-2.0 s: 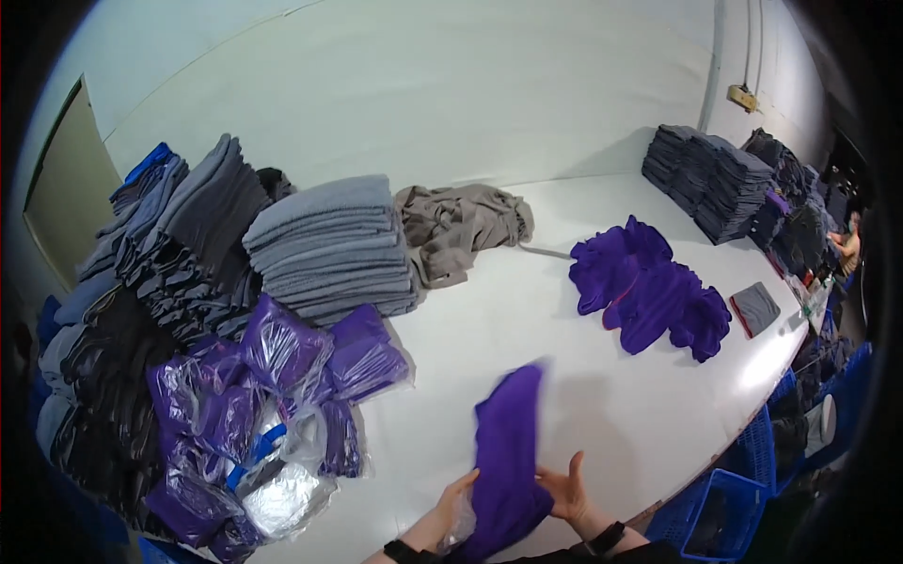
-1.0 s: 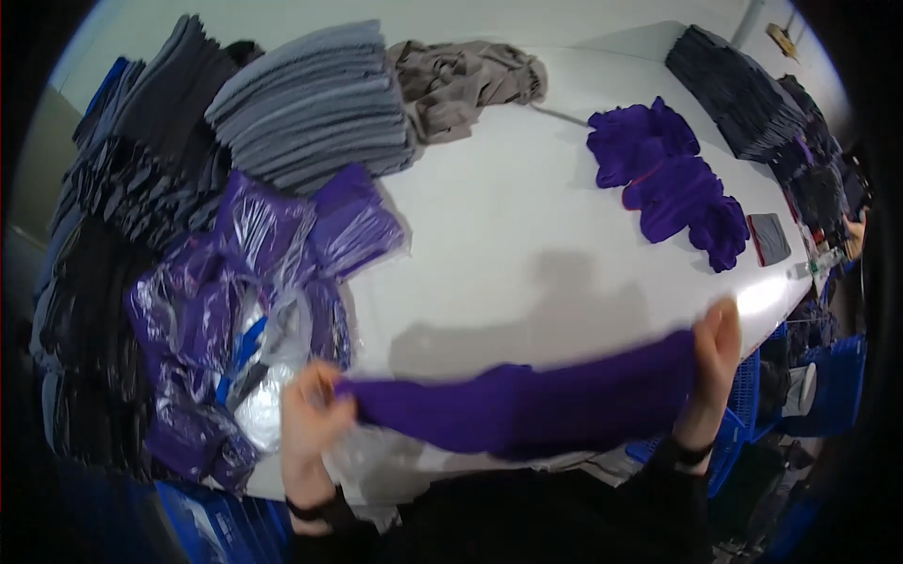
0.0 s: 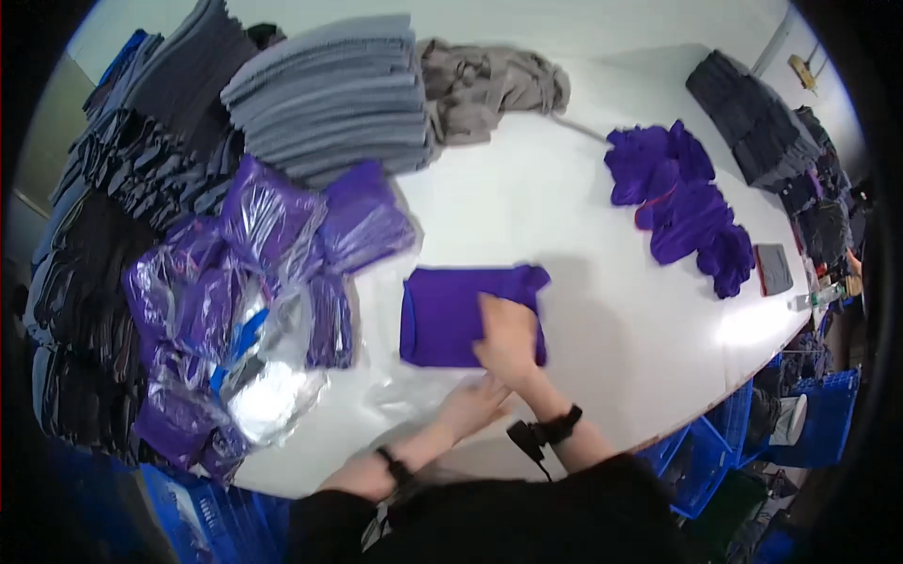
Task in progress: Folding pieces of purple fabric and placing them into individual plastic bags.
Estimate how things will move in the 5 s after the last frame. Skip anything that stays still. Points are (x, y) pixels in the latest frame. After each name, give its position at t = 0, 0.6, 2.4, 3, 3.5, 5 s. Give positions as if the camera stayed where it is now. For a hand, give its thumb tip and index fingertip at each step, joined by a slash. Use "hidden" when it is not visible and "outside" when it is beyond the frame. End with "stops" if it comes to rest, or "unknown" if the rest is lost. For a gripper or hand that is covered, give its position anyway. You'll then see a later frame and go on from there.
purple cloth: (468, 316) (444, 314) (384, 294) stops
purple cloth: (689, 221) (689, 221) (698, 234) (663, 322) (522, 352) (500, 310)
clear plastic bag: (409, 395) (415, 361) (403, 311) (392, 309) stops
left hand: (492, 361)/(493, 340) (409, 370)/(424, 336) (378, 353)/(377, 340) (539, 401)/(553, 354) (470, 368)/(509, 353) (538, 381)/(545, 361)
right hand: (519, 340)/(529, 318) (438, 346)/(417, 302) (645, 282)/(654, 274) (556, 398)/(561, 384) (607, 364)/(552, 373) (545, 350)/(564, 314)

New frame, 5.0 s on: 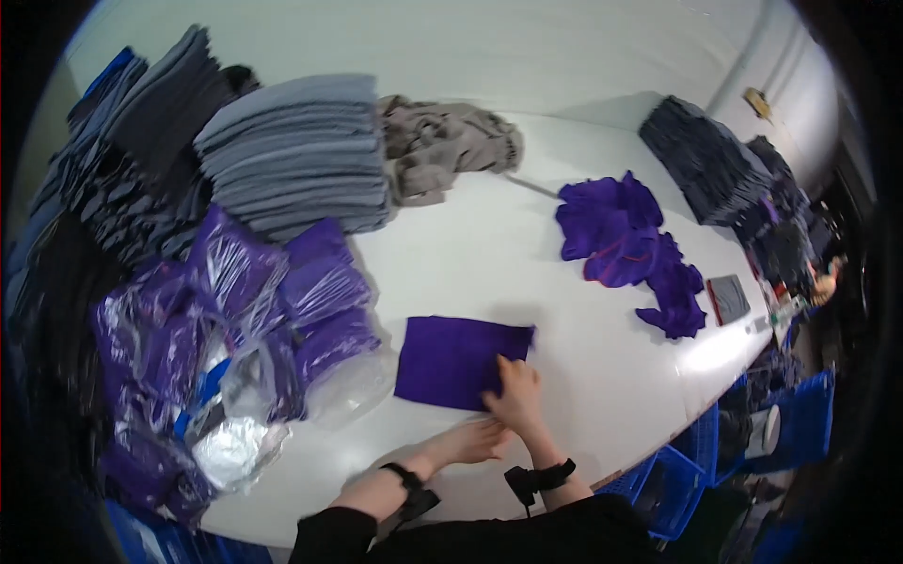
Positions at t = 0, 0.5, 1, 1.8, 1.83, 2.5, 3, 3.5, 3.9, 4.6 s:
purple cloth: (460, 362) (473, 366) (386, 424) hidden hidden hidden hidden hidden hidden hidden
purple cloth: (586, 221) (586, 221) (586, 221) (603, 228) (601, 229) (588, 272) (547, 472) (500, 463) (463, 451) (484, 423)
purple cloth with red trim: (621, 258) (621, 258) (621, 258) (621, 258) (621, 258) (605, 341) (608, 333) stops
clear plastic bag: (344, 367) (361, 364) (362, 368) (347, 375) (347, 375) (348, 369) (353, 385) stops
left hand: (499, 429)/(505, 410) (341, 397)/(330, 379) (365, 437)/(363, 421) (339, 418)/(340, 420) (338, 419)/(340, 422) (348, 417)/(341, 411) (541, 459)/(537, 407) (518, 458)/(523, 425) (449, 421)/(458, 396) (367, 404)/(386, 379)
right hand: (504, 399)/(523, 365) (444, 365)/(449, 343) (389, 417)/(385, 412) (575, 268)/(594, 248) (575, 266)/(593, 251) (620, 283)/(626, 276) (561, 407)/(570, 405) (540, 449)/(553, 436) (494, 473)/(500, 463) (602, 389)/(603, 383)

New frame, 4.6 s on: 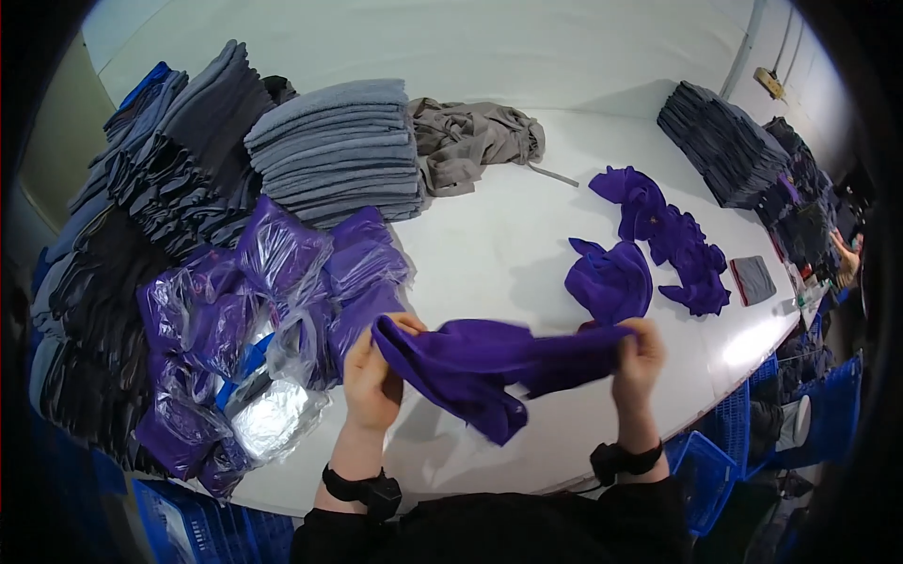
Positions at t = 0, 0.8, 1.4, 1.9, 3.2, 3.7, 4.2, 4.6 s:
purple cloth: (491, 364) (509, 423) (525, 327) (508, 338) (415, 396) hidden hidden hidden
purple cloth with red trim: (614, 286) (614, 286) (614, 286) (614, 286) (614, 286) (614, 286) (623, 287) (668, 300)
purple cloth: (586, 255) (586, 255) (586, 255) (586, 255) (586, 255) (586, 255) (586, 255) (580, 273)
clear plastic bag: (371, 317) (371, 317) (371, 317) (371, 317) (397, 347) (336, 241) (349, 248) (337, 241)
left hand: (386, 339)/(403, 321) (481, 456)/(487, 432) (415, 377)/(411, 388) (508, 402)/(511, 383) (412, 420)/(409, 408) (389, 313)/(390, 309) (373, 306)/(365, 284) (539, 413)/(550, 386)
right hand: (604, 338)/(604, 332) (615, 425)/(602, 410) (646, 379)/(647, 376) (554, 377)/(571, 351) (428, 373)/(425, 369) (417, 304)/(401, 309) (596, 350)/(607, 344) (551, 421)/(552, 412)

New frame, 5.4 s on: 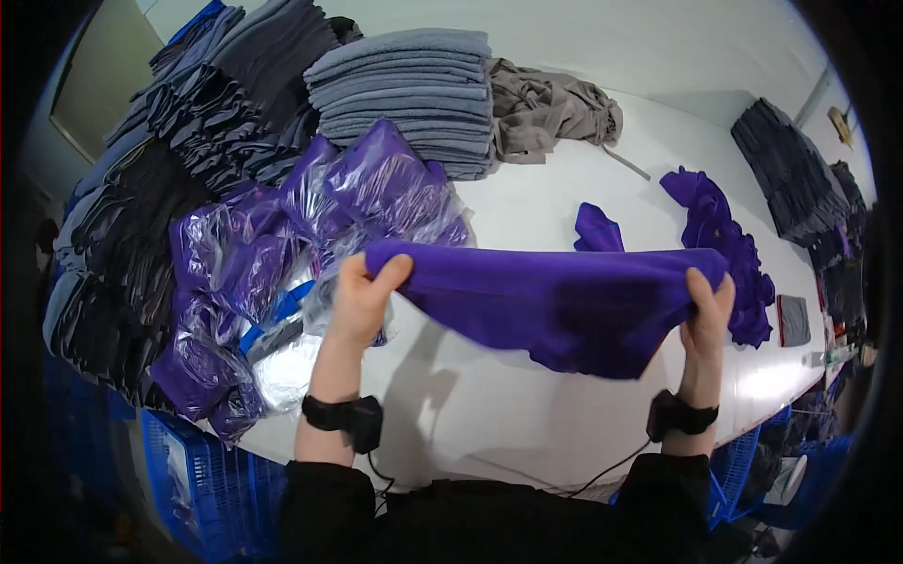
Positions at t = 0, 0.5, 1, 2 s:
purple cloth with red trim: (550, 303) (510, 355) (462, 314) (437, 394)
clear plastic bag with purple cloth: (357, 300) (357, 300) (357, 300) (406, 338)
left hand: (407, 256)/(416, 253) (406, 422)/(407, 411) (507, 356)/(490, 334) (407, 394)/(414, 381)
right hand: (689, 271)/(688, 261) (611, 420)/(610, 419) (485, 371)/(494, 341) (433, 370)/(423, 364)

